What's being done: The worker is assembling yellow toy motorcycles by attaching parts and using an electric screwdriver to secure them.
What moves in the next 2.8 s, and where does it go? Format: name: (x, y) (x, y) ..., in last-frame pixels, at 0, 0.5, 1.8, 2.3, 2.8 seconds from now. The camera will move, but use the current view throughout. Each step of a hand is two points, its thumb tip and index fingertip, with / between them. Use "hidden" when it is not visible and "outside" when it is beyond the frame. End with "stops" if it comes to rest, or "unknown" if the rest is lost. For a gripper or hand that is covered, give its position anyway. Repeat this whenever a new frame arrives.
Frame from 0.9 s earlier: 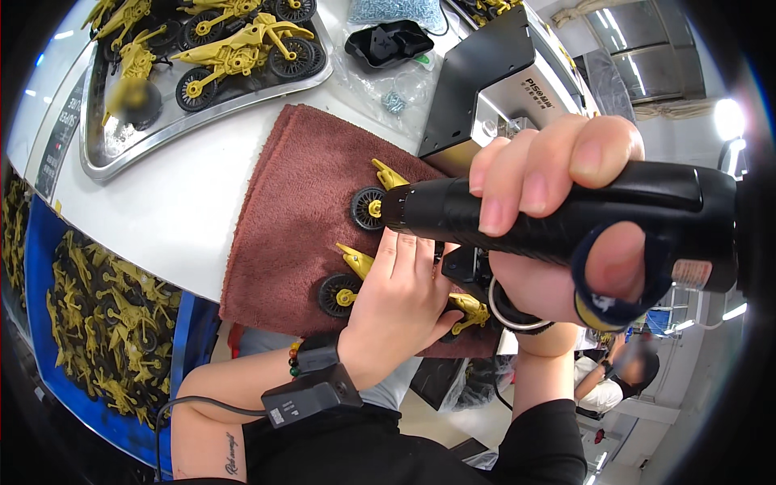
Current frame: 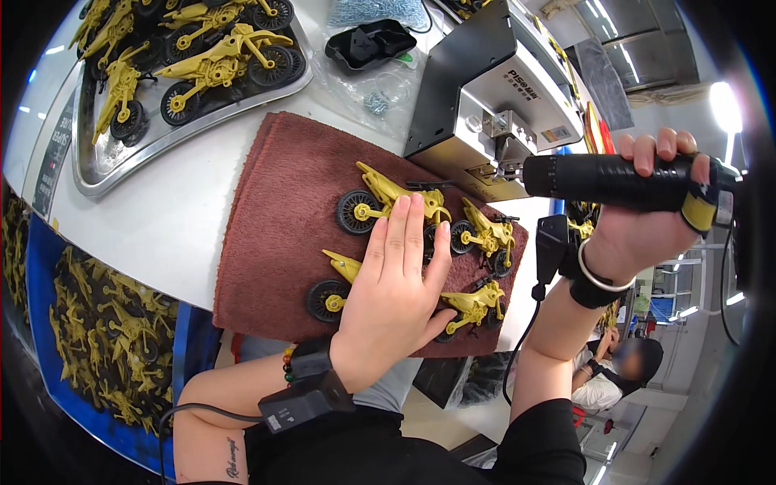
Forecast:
black electric screwdriver: (618, 182) (549, 137) (585, 263) (563, 261) (559, 258)
yellow toy motorcycle: (398, 201) (398, 201) (398, 201) (394, 207) (480, 237)
yellow toy motorcycle: (348, 281) (348, 281) (348, 281) (330, 285) (420, 294)
left hand: (446, 312)/(448, 230) (450, 310)/(437, 251) (372, 310)/(410, 222) (384, 319)/(425, 247) (449, 317)/(499, 269)
right hand: (706, 172)/(684, 147) (664, 101)/(615, 64) (630, 248)/(617, 237) (602, 243)/(590, 238) (597, 240)/(582, 234)

